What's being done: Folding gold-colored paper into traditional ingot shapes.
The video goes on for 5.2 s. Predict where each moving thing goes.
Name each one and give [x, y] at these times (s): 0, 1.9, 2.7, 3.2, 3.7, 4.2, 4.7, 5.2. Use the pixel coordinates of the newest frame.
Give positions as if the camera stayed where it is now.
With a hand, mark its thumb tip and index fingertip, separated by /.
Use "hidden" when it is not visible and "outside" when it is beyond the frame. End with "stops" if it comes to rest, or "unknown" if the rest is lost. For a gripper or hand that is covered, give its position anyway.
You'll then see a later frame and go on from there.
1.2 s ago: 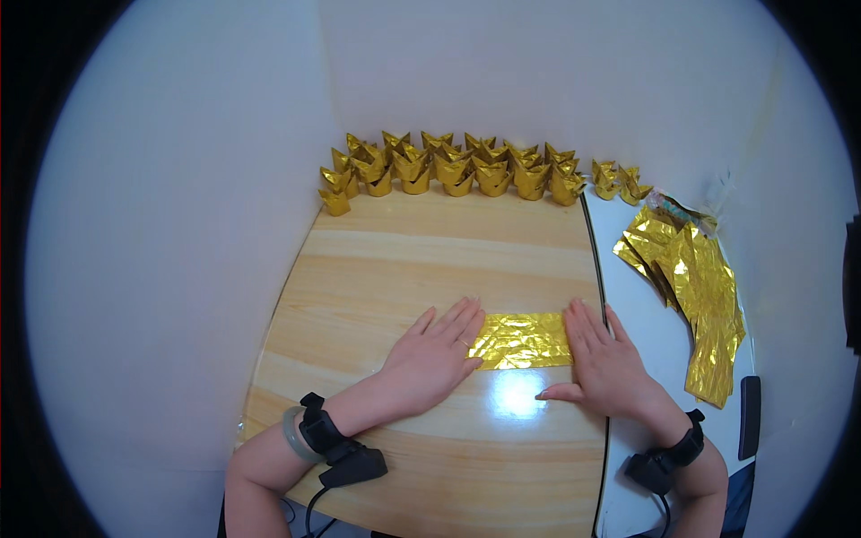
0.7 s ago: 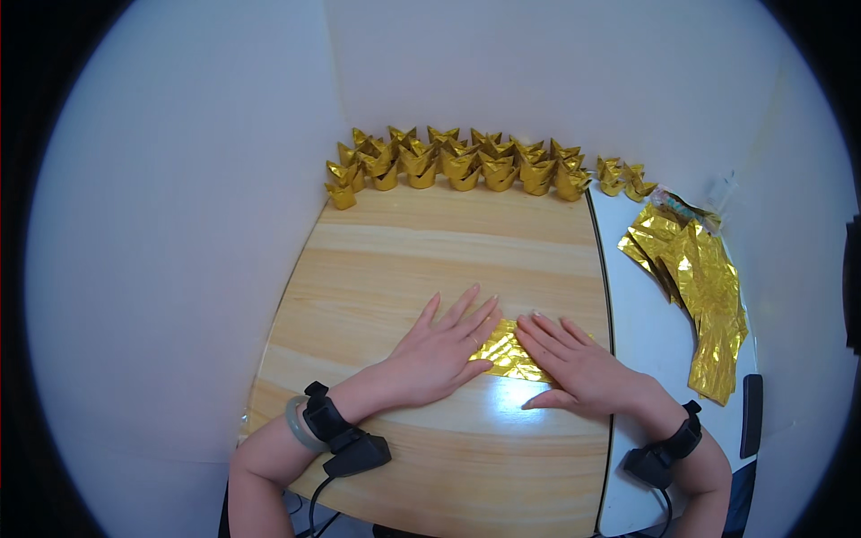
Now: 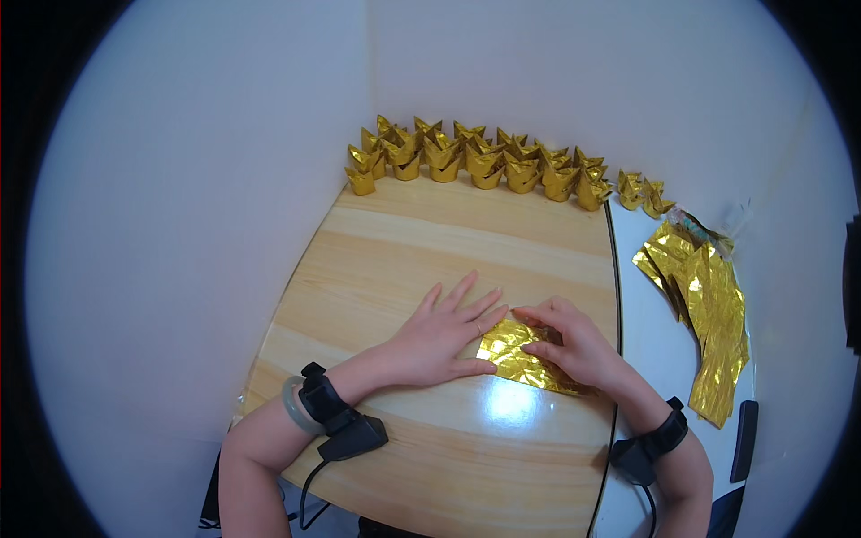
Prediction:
gold foil paper sheet: [518, 352] [519, 386] [512, 383] [517, 365] [526, 360] stops
left hand: [489, 373]/[504, 306] [481, 372]/[497, 366] [474, 385]/[494, 376] [478, 378]/[496, 374] [483, 376]/[499, 376] [507, 392]/[518, 383] [518, 401]/[541, 389] [496, 393]/[541, 386]
right hand: [528, 348]/[516, 312] [539, 375]/[523, 373] [542, 382]/[525, 376] [534, 416]/[511, 343] [588, 376]/[546, 359] [567, 368]/[565, 352] [558, 355]/[571, 341] [551, 345]/[579, 312]

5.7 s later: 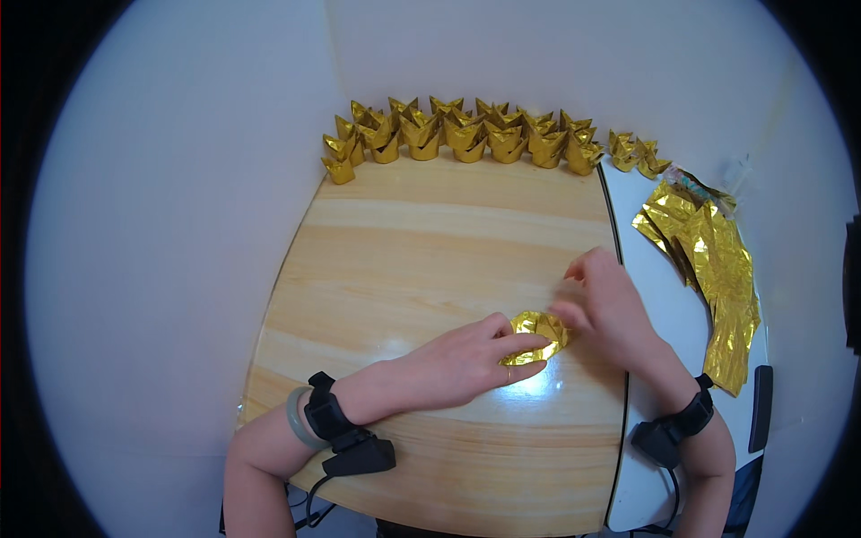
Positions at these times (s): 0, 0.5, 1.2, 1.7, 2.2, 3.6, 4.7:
gold foil paper sheet: [533, 336] [538, 337] [522, 323] [510, 330] [520, 328] [526, 338] [530, 353]
left hand: [499, 373]/[547, 365] [496, 370]/[537, 363] [478, 314]/[493, 312] [488, 345]/[513, 309] [486, 342]/[506, 313] [508, 369]/[507, 351] [507, 360]/[507, 345]
right hand: [548, 314]/[573, 275] [559, 319]/[579, 284] [576, 317]/[563, 309] [511, 409]/[524, 306] [564, 391]/[575, 299] [549, 358]/[542, 339] [551, 347]/[561, 333]

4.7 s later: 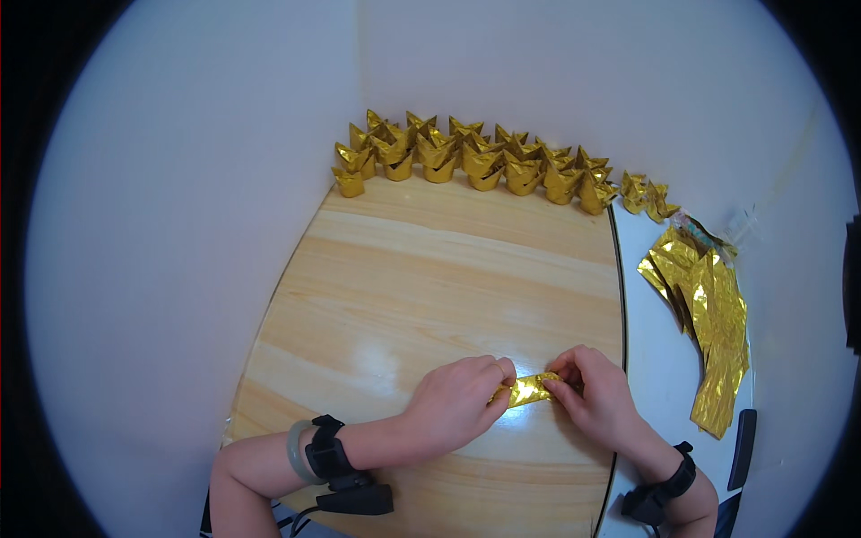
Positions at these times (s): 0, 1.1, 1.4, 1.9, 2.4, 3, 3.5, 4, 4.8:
gold foil paper sheet: [527, 390] [530, 385] [534, 385] [526, 387] [518, 389] [521, 391] [543, 386] [547, 394] [532, 388]
left hand: [505, 395]/[506, 381] [508, 411]/[514, 396] [502, 406]/[506, 398] [506, 408]/[508, 392] [500, 389]/[507, 378] [501, 400]/[534, 393] [495, 400]/[532, 384] [518, 398]/[528, 385] [522, 384]/[538, 364]
right hand: [549, 385]/[559, 372] [543, 370]/[561, 356] [544, 368]/[558, 353] [542, 369]/[554, 353] [538, 370]/[551, 352] [532, 371]/[556, 348] [564, 361]/[577, 338] [578, 422]/[571, 390] [545, 396]/[554, 376]

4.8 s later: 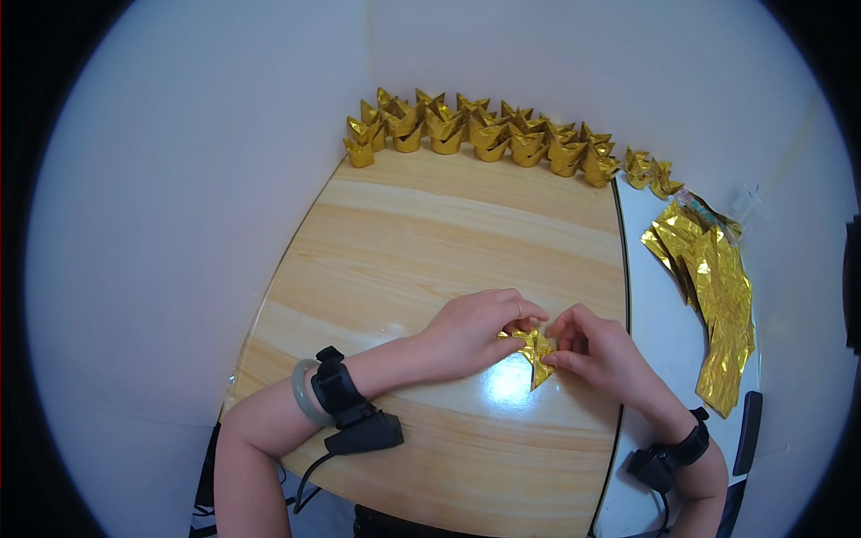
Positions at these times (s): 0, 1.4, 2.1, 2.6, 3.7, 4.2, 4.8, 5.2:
left hand: [525, 347]/[542, 327] [523, 324]/[509, 316] [520, 340]/[518, 328] [507, 334]/[515, 326] [529, 338]/[530, 326] [516, 328]/[521, 316] [503, 336]/[515, 329] [506, 338]/[516, 328]
right hand: [548, 360]/[558, 340] [570, 456]/[558, 381] [560, 350]/[552, 330] [561, 353]/[557, 344] [537, 336]/[554, 302] [543, 357]/[529, 333] [571, 386]/[549, 361] [568, 383]/[544, 356]

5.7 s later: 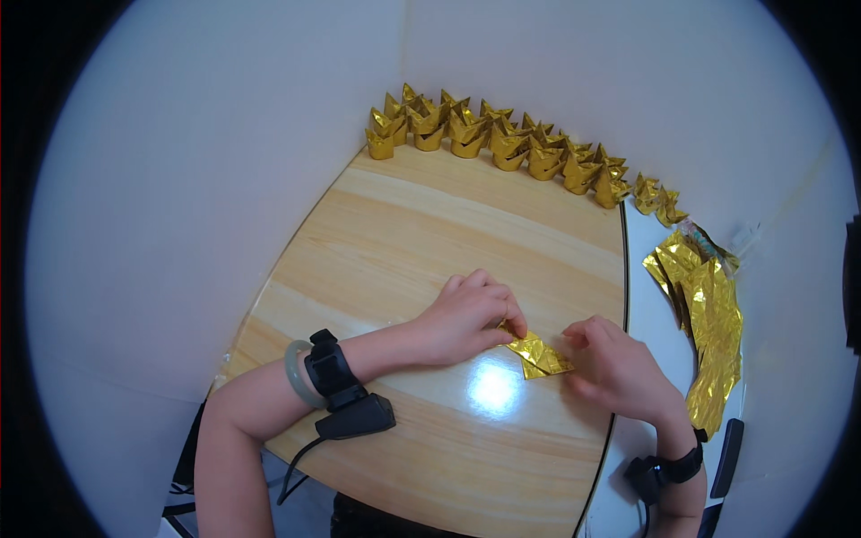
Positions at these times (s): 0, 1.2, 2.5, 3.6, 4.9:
left hand: [505, 346]/[516, 337] [511, 358]/[517, 337] [505, 344]/[518, 334] [505, 355]/[530, 351] [496, 357]/[523, 347]
right hand: [577, 382]/[567, 344] [557, 367]/[551, 343] [554, 375]/[549, 349] [517, 407]/[538, 326] [547, 480]/[555, 371]

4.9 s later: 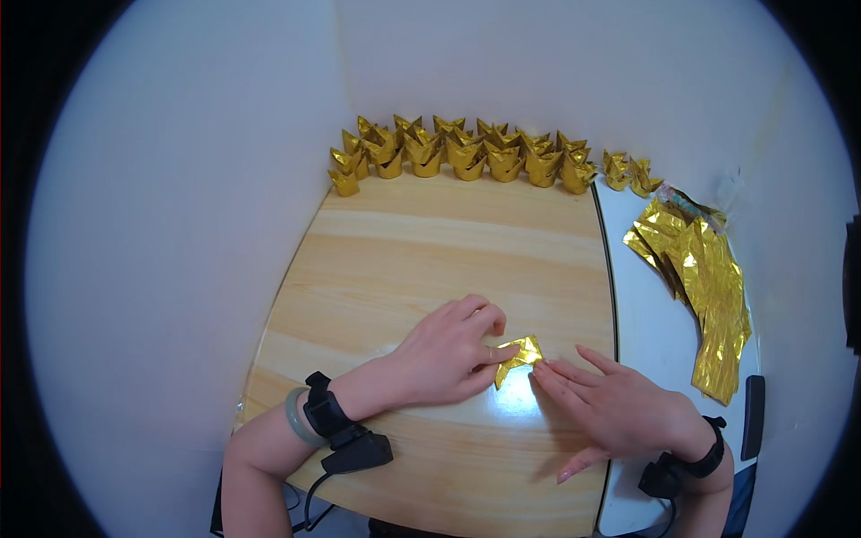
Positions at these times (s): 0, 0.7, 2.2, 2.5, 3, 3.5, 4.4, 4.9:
gold foil paper sheet: [521, 355] [520, 345] [521, 318] [527, 337] [532, 340] [544, 376] [538, 377] [535, 376]
left hand: [488, 364]/[513, 349] [493, 372]/[515, 342] [499, 321]/[503, 313] [505, 330]/[511, 312] [498, 324]/[505, 306] [517, 382]/[539, 353] [518, 386]/[522, 374] [515, 387]/[515, 374]
right hand: [556, 475]/[546, 368] [545, 354]/[539, 333] [547, 311]/[527, 307] [544, 328]/[522, 327] [552, 330]/[540, 336] [536, 349]/[531, 365] [559, 389]/[560, 377] [559, 391]/[555, 376]

